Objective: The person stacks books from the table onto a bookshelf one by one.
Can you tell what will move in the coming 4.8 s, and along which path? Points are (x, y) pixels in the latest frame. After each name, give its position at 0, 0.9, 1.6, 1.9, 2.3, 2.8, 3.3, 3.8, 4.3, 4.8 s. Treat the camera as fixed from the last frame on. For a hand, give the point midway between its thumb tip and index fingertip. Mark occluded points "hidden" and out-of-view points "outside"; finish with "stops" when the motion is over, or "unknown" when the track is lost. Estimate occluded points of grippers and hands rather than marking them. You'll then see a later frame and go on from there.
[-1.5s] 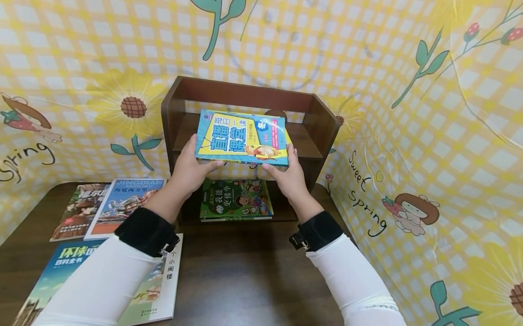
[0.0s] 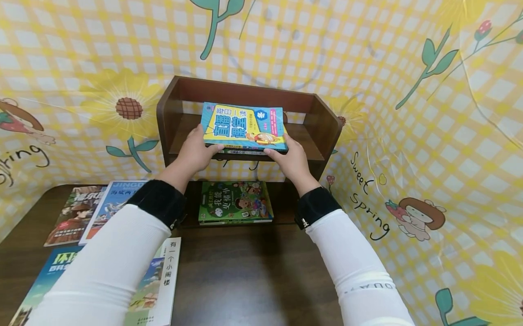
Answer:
pale green and white book: (154, 286) (154, 286) (154, 286) (154, 286) (154, 286) (154, 286) (154, 286) (154, 286) (136, 288) (140, 291)
left hand: (204, 134) (207, 131) (205, 132) (205, 133) (197, 146) (131, 197) (109, 258) (115, 280) (124, 276) (131, 280)
right hand: (268, 141) (267, 138) (268, 138) (268, 138) (271, 146) (269, 193) (256, 236) (256, 252) stops

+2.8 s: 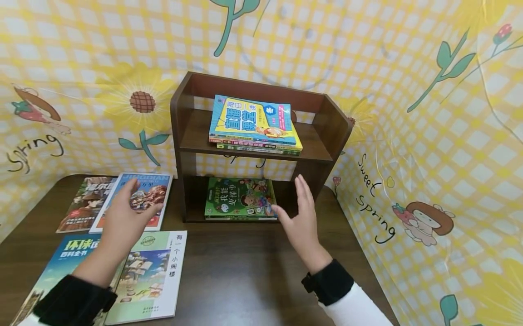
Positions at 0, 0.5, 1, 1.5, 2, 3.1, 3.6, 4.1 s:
pale green and white book: (150, 274) (150, 274) (150, 274) (147, 278) (151, 282) (163, 286) (168, 285) (179, 286)
left hand: (143, 189) (118, 247) (123, 269) (132, 266) (138, 270) (139, 278) (140, 271) (151, 262)
right hand: (277, 190) (263, 233) (262, 248) (259, 251) (259, 251) (259, 259) stops

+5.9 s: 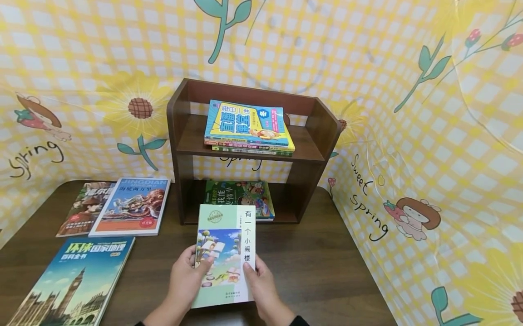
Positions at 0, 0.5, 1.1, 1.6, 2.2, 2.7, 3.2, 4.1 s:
pale green and white book: (224, 254) (240, 261) (242, 279) (241, 283) (242, 283) (238, 279) (231, 254) (227, 225)
left hand: (201, 250) (210, 263) (197, 245) (205, 263) (204, 264) (199, 263) (191, 248) (188, 230)
right hand: (239, 255) (251, 257) (253, 266) (252, 270) (250, 264) (248, 259) (266, 232) (252, 230)

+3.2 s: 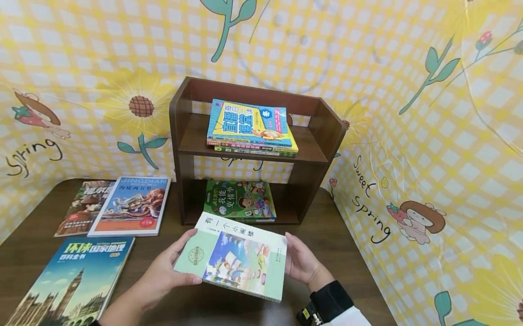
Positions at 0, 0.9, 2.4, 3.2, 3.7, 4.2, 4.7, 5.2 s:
pale green and white book: (233, 256) (229, 226) (232, 218) (233, 220) (235, 216) (236, 211) (236, 208) (236, 206)
left hand: (193, 250) (190, 231) (198, 223) (200, 223) (205, 221) (203, 218) (202, 216) (203, 213)
right hand: (268, 234) (254, 232) (252, 225) (250, 225) (251, 222) (254, 219) (252, 216) (252, 214)

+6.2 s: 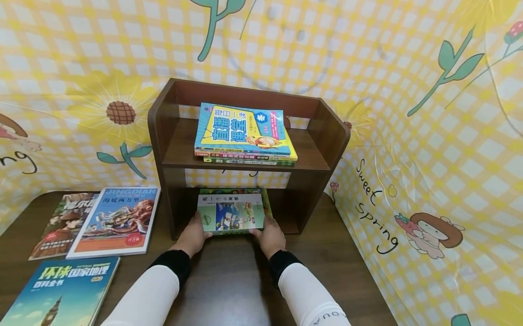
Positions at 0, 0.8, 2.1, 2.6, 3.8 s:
left hand: (197, 221) (197, 219) (178, 233) (134, 255) (88, 238)
right hand: (250, 222) (249, 220) (249, 230) (243, 246) (239, 288)

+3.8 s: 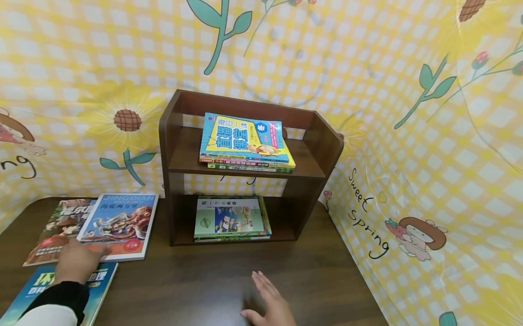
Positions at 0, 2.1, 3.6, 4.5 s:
blue and orange octopus book: (118, 225) (123, 229) (140, 253) (203, 237)
left hand: (86, 243) (82, 252) (78, 293) (157, 277)
right hand: (239, 290) (242, 296) (211, 288) (226, 263)

